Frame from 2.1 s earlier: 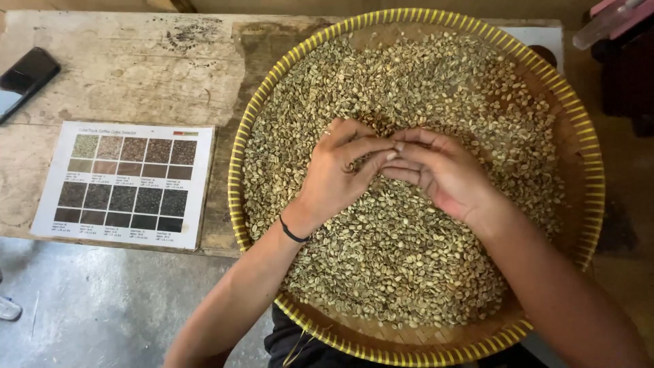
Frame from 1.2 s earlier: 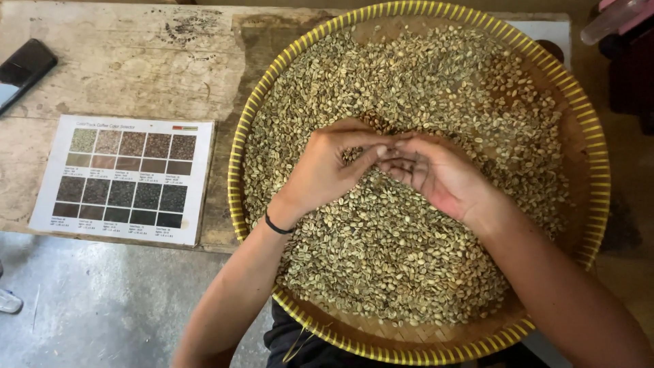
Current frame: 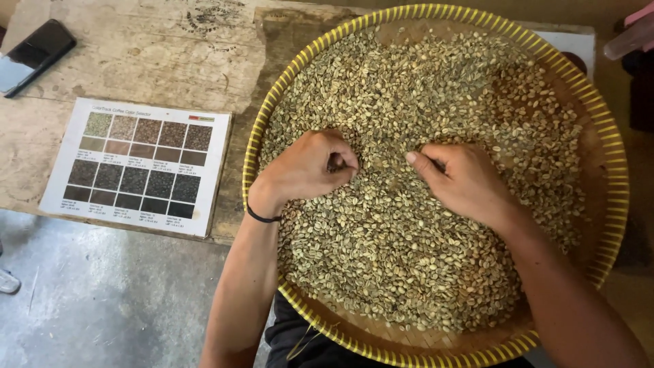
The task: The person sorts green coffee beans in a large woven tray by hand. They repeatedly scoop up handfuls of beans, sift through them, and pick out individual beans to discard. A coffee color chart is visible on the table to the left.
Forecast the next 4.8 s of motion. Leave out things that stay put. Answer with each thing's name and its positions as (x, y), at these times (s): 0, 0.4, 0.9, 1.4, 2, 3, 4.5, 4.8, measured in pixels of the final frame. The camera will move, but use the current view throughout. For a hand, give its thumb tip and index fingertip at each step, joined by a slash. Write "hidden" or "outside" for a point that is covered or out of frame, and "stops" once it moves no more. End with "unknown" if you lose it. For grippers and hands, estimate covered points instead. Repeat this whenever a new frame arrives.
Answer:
left hand: (355, 173)/(358, 169) (370, 164)/(377, 164) (402, 166)/(409, 167) (400, 156)/(400, 155) (489, 210)/(487, 202) (520, 190)/(516, 200) (358, 147)/(345, 107) (367, 148)/(349, 106)
right hand: (417, 158)/(428, 190) (413, 153)/(407, 185) (414, 161)/(400, 178) (443, 150)/(440, 172) outside/(620, 221) outside (469, 141)/(470, 144) (483, 125)/(482, 127)

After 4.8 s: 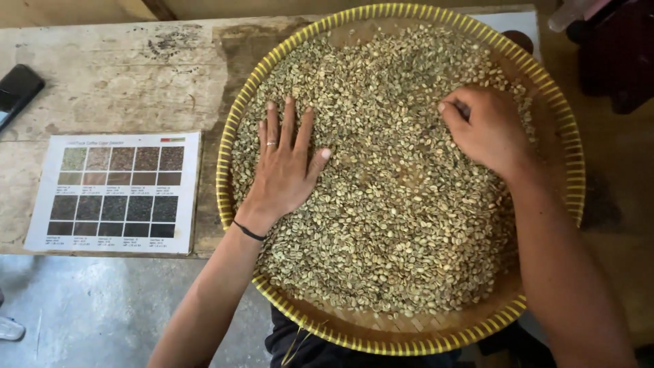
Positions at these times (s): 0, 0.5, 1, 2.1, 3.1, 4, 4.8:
left hand: (332, 147)/(312, 110) (347, 154)/(322, 115) (353, 157)/(326, 118) (426, 159)/(424, 155) (409, 148)/(407, 143) (417, 127)/(426, 129) (383, 117)/(388, 135)
right hand: (442, 111)/(442, 112) (446, 107)/(446, 107) (452, 120)/(450, 114) (450, 118)/(452, 113) (478, 149)/(476, 146) (439, 132)/(434, 134) (419, 139)/(414, 140)

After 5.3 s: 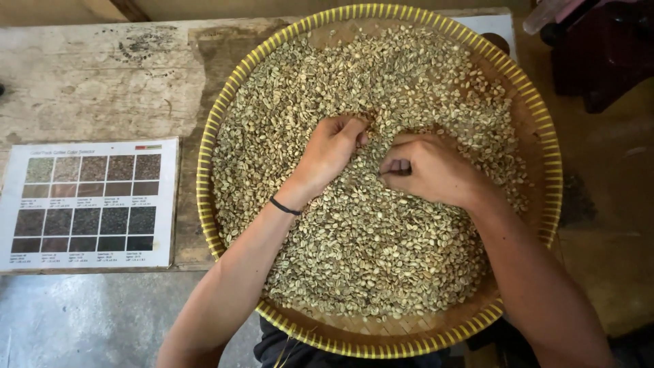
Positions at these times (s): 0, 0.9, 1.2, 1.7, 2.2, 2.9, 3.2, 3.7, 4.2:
small bunch of dark coffee beans: hidden (357, 155) (340, 143) (347, 142) (366, 161) hidden hidden hidden hidden
left hand: (359, 122)/(372, 143) (360, 119)/(383, 138) (340, 110)/(356, 126) (347, 114)/(365, 127) (365, 116)/(394, 139) (375, 123)/(369, 149) (378, 129)/(376, 151) (375, 130)/(381, 151) (376, 131)/(383, 152)
right hand: (388, 177)/(387, 172) (383, 149)/(377, 151) (383, 170)/(384, 171) (390, 161)/(389, 162) (392, 151)/(387, 154) (451, 161)/(444, 164) (447, 163)/(442, 162) (436, 165)/(439, 162) (433, 157)/(452, 167)

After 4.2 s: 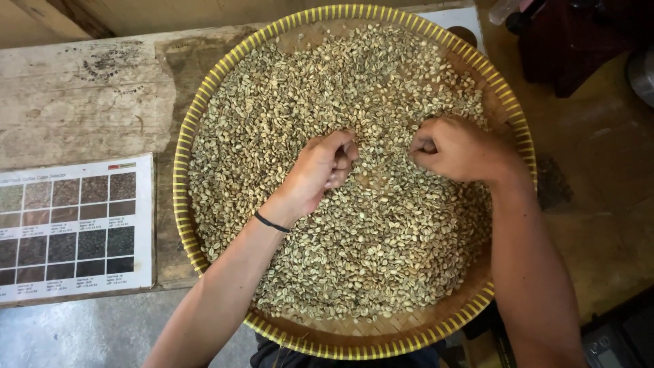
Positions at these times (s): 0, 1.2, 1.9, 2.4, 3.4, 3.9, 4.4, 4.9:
left hand: (350, 136)/(359, 156) (352, 133)/(363, 154) (357, 140)/(370, 154) (376, 148)/(382, 163) (356, 145)/(366, 155) (365, 152)/(377, 160) (339, 131)/(350, 153) (265, 103)/(277, 118)
right hand: (410, 156)/(429, 165) (402, 166)/(411, 161) (402, 148)/(408, 151) (395, 149)/(390, 150) (405, 160)/(414, 154) (371, 156)/(367, 153) (368, 145)/(357, 139) (350, 115)/(340, 109)

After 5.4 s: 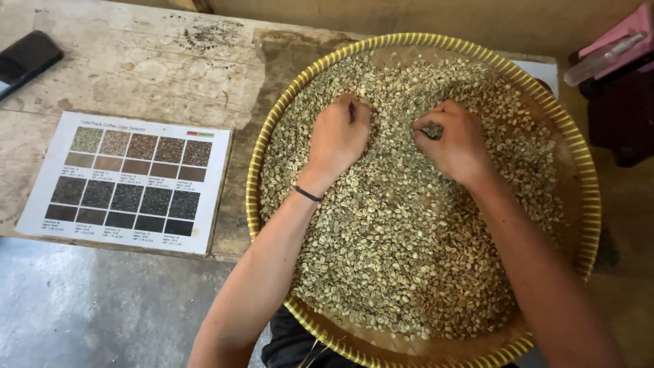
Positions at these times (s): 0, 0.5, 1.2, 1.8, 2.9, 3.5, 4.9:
small bunch of dark coffee beans: hidden (374, 137) hidden hidden (355, 136) (376, 137) (397, 152)
left hand: (365, 107)/(367, 121) (381, 108)/(398, 128) (414, 134)/(410, 142) (412, 132)/(411, 144) (365, 111)/(352, 117) (375, 105)/(391, 114) (401, 117)/(428, 125)
right hand: (417, 133)/(417, 128) (417, 131)/(415, 135) (420, 130)/(423, 135) (424, 136)/(420, 135) (363, 228)/(353, 218) (396, 183)/(393, 176) (437, 147)/(429, 139)

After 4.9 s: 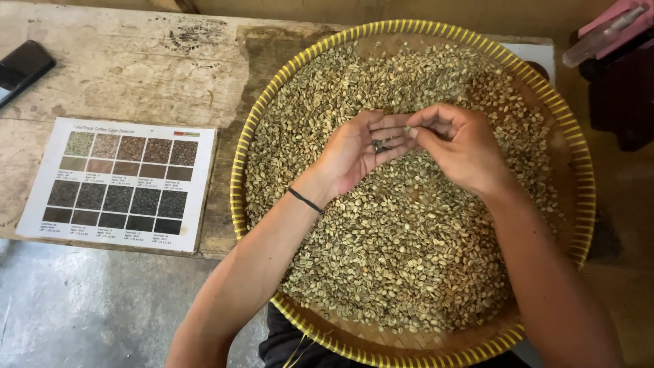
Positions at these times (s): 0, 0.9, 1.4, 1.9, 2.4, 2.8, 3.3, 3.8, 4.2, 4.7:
left hand: (380, 110)/(411, 117) (361, 104)/(387, 116) (470, 159)/(484, 108) (466, 137)/(495, 89) (526, 160)/(583, 136) (555, 177)/(592, 148) (446, 144)/(462, 122) (341, 211)/(312, 156) (344, 226)/(309, 169) (344, 225)/(306, 175)
right hand: (419, 140)/(411, 131) (437, 105)/(422, 103) (465, 109)/(412, 105) (441, 104)/(410, 104) (486, 134)/(468, 139) outside outside (490, 243)/(526, 194) (431, 227)/(477, 178) (336, 184)/(368, 132)

